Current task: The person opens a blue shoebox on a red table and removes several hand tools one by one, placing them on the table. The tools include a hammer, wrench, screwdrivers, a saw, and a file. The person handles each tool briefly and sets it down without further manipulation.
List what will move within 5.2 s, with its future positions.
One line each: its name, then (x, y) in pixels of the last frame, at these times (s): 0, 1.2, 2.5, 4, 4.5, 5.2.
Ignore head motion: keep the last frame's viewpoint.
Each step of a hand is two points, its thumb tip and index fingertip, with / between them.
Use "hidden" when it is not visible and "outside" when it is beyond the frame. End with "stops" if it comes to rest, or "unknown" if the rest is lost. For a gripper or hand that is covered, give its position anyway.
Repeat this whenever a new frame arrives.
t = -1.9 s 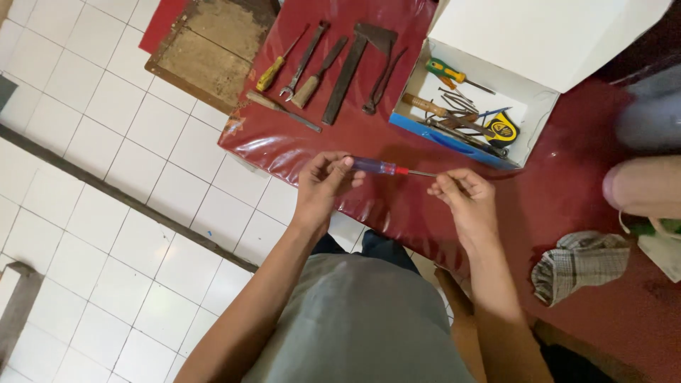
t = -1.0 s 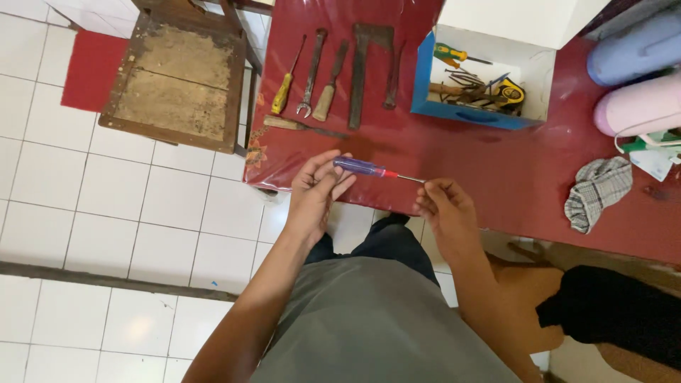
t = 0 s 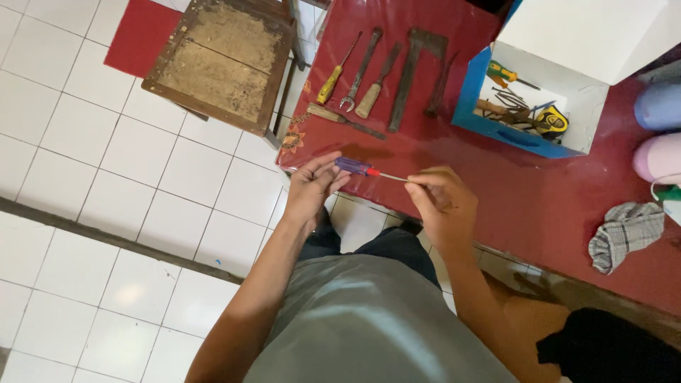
screwdriver with purple-blue handle and red collar: (368, 170) (371, 186) (378, 180) (342, 147) stops
left hand: (334, 168)/(339, 153) (329, 176)/(333, 172) (340, 174)/(344, 164) (322, 160)/(323, 140) (360, 168)/(362, 150) (462, 172)/(464, 159)
right hand: (409, 185)/(411, 179) (423, 197)/(417, 197) (419, 190)/(412, 190) (398, 196)/(399, 185) (429, 219)/(426, 213) (524, 175)/(517, 170)

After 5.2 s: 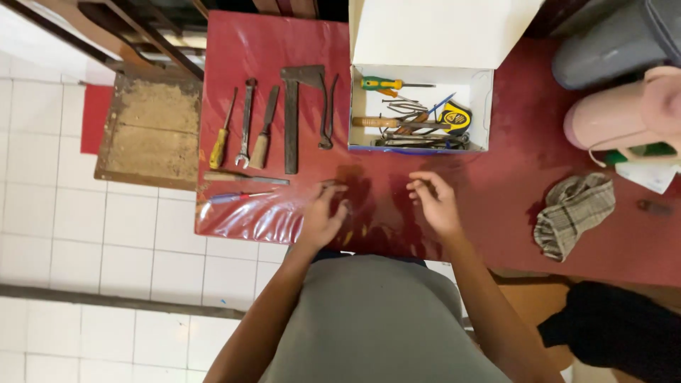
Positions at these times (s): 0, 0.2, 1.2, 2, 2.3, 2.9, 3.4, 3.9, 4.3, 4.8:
metal file with light orange wooden handle: (398, 123) (398, 123) (400, 129) (399, 169) (397, 176) (357, 190) (340, 198) (316, 201) (262, 227) (240, 226)
left hand: (341, 204)/(341, 189) (369, 196)/(371, 181) (383, 172)/(385, 163) (363, 141)/(374, 139) (353, 157)/(359, 150) (310, 186)/(313, 185) (303, 191)/(312, 184) (260, 206)/(268, 204) (220, 230)/(227, 224) (200, 226)/(203, 225)
right hand: (416, 185)/(411, 180) (433, 160)/(428, 155) (415, 147)/(415, 139) (425, 191)/(425, 177) (429, 191)/(427, 177) (421, 189)/(414, 185) (396, 210)/(395, 204) (394, 198)/(394, 198) (327, 222)/(327, 223) (295, 224)/(296, 221)

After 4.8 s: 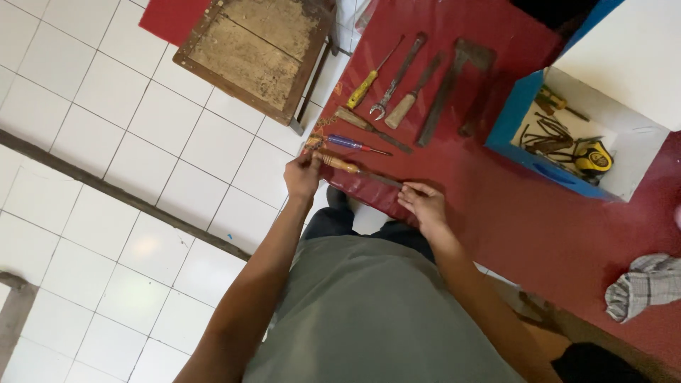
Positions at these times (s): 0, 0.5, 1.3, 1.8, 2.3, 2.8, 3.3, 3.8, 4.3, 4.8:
tool with brown handle and thin blue shaft: (571, 143) (571, 143) (571, 143) (571, 143) (571, 143) (571, 143) (571, 143) (560, 142) (597, 150) (593, 165)
left hand: (320, 156)/(317, 156) (321, 155)/(319, 154) (324, 161)/(313, 153) (414, 177)/(419, 164) (518, 190)/(523, 185) (581, 193)/(584, 188) (582, 183)/(584, 177) (587, 157)/(589, 153) (572, 154)/(574, 150) (572, 177)/(572, 174)
right hand: (405, 188)/(404, 185) (408, 184)/(408, 182) (409, 182)/(412, 180) (472, 215)/(470, 212) (562, 211)/(561, 205) (640, 183)/(642, 175) (575, 151)/(576, 134) (569, 145)/(571, 133) (616, 143)/(617, 146) (611, 180)/(607, 174)

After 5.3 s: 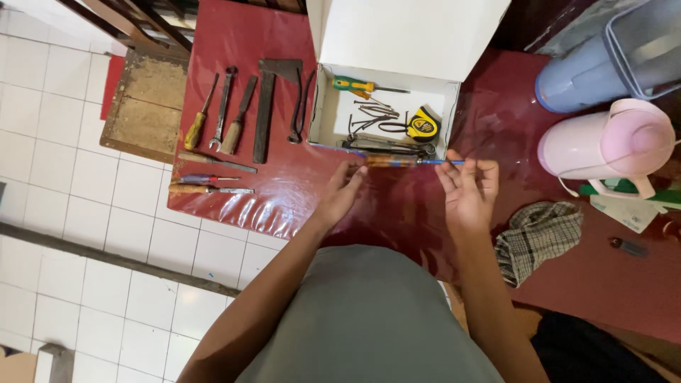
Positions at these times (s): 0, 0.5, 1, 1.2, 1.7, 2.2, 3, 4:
tool with brown handle and thin blue shaft: (413, 162) (379, 188) (366, 194) (341, 199) (271, 209) (269, 215) (294, 221) (285, 219)
left hand: (363, 169)/(364, 165) (335, 185)/(346, 193) (325, 188)/(336, 201) (306, 193)/(316, 205) (239, 199)/(251, 213) (238, 197)/(248, 213) (264, 200)/(271, 212) (256, 202)/(268, 212)
right hand: (472, 163)/(473, 164) (434, 175)/(426, 177) (423, 182)/(420, 182) (399, 187)/(397, 185) (335, 208)/(331, 204) (332, 222)/(329, 219) (346, 234)/(349, 230) (337, 225)/(341, 217)

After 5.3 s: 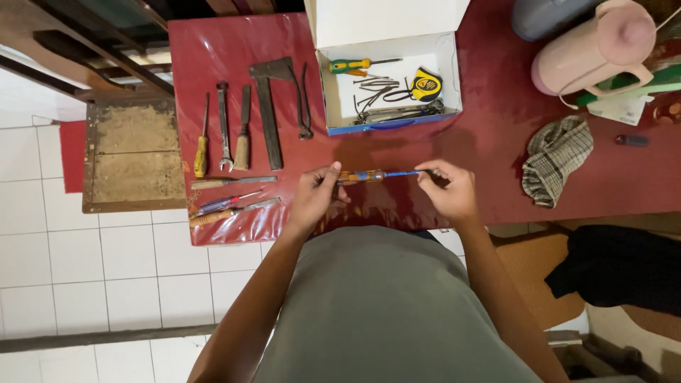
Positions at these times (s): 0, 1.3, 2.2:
tool with brown handle and thin blue shaft: (380, 174) (367, 158) (370, 168)
left hand: (335, 165)/(343, 183) (329, 160)/(332, 156) (337, 163)/(338, 153)
right hand: (421, 176)/(420, 169) (417, 148)/(414, 148) (396, 173)/(406, 175)

